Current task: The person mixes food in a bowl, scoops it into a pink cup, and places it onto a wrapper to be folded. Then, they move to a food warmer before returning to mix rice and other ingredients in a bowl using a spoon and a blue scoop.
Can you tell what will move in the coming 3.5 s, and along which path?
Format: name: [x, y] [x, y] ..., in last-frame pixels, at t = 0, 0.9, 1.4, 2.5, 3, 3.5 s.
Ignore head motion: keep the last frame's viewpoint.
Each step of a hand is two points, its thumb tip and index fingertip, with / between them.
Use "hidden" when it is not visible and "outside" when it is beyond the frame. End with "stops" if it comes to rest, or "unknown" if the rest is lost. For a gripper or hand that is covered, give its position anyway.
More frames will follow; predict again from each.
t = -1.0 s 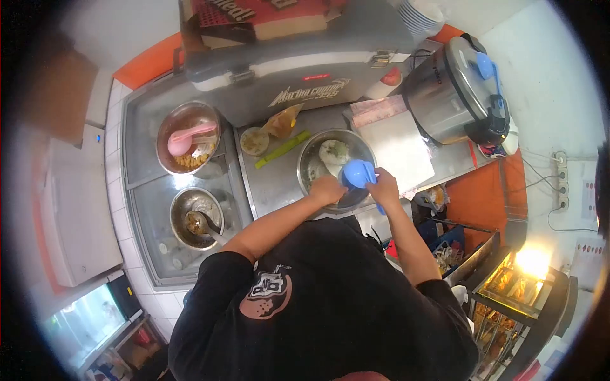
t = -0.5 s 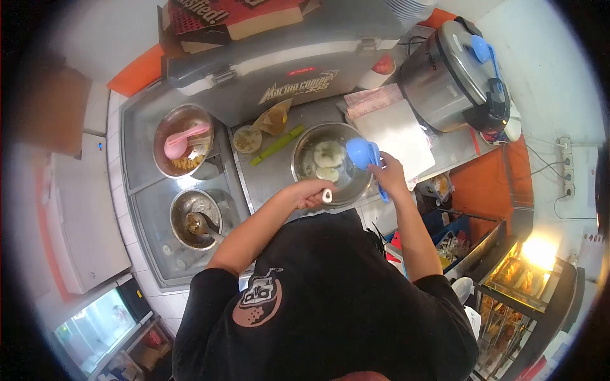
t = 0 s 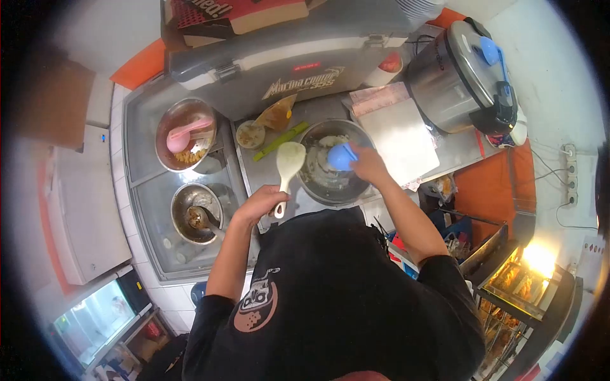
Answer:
white rice paddle: [288, 167] [290, 155] [292, 155] [283, 133] stops
blue plastic scoop: [343, 158] [333, 166] [334, 178] [330, 173] [313, 156] [313, 151]
left hand: [289, 194]/[286, 200] [307, 179]/[313, 182] [308, 178]/[314, 183] [294, 156]/[293, 154] stops
right hand: [353, 162]/[351, 140] [347, 166]/[339, 144] [346, 178]/[338, 154] [339, 175]/[329, 153] [325, 157]/[322, 133] [324, 153]/[322, 127]

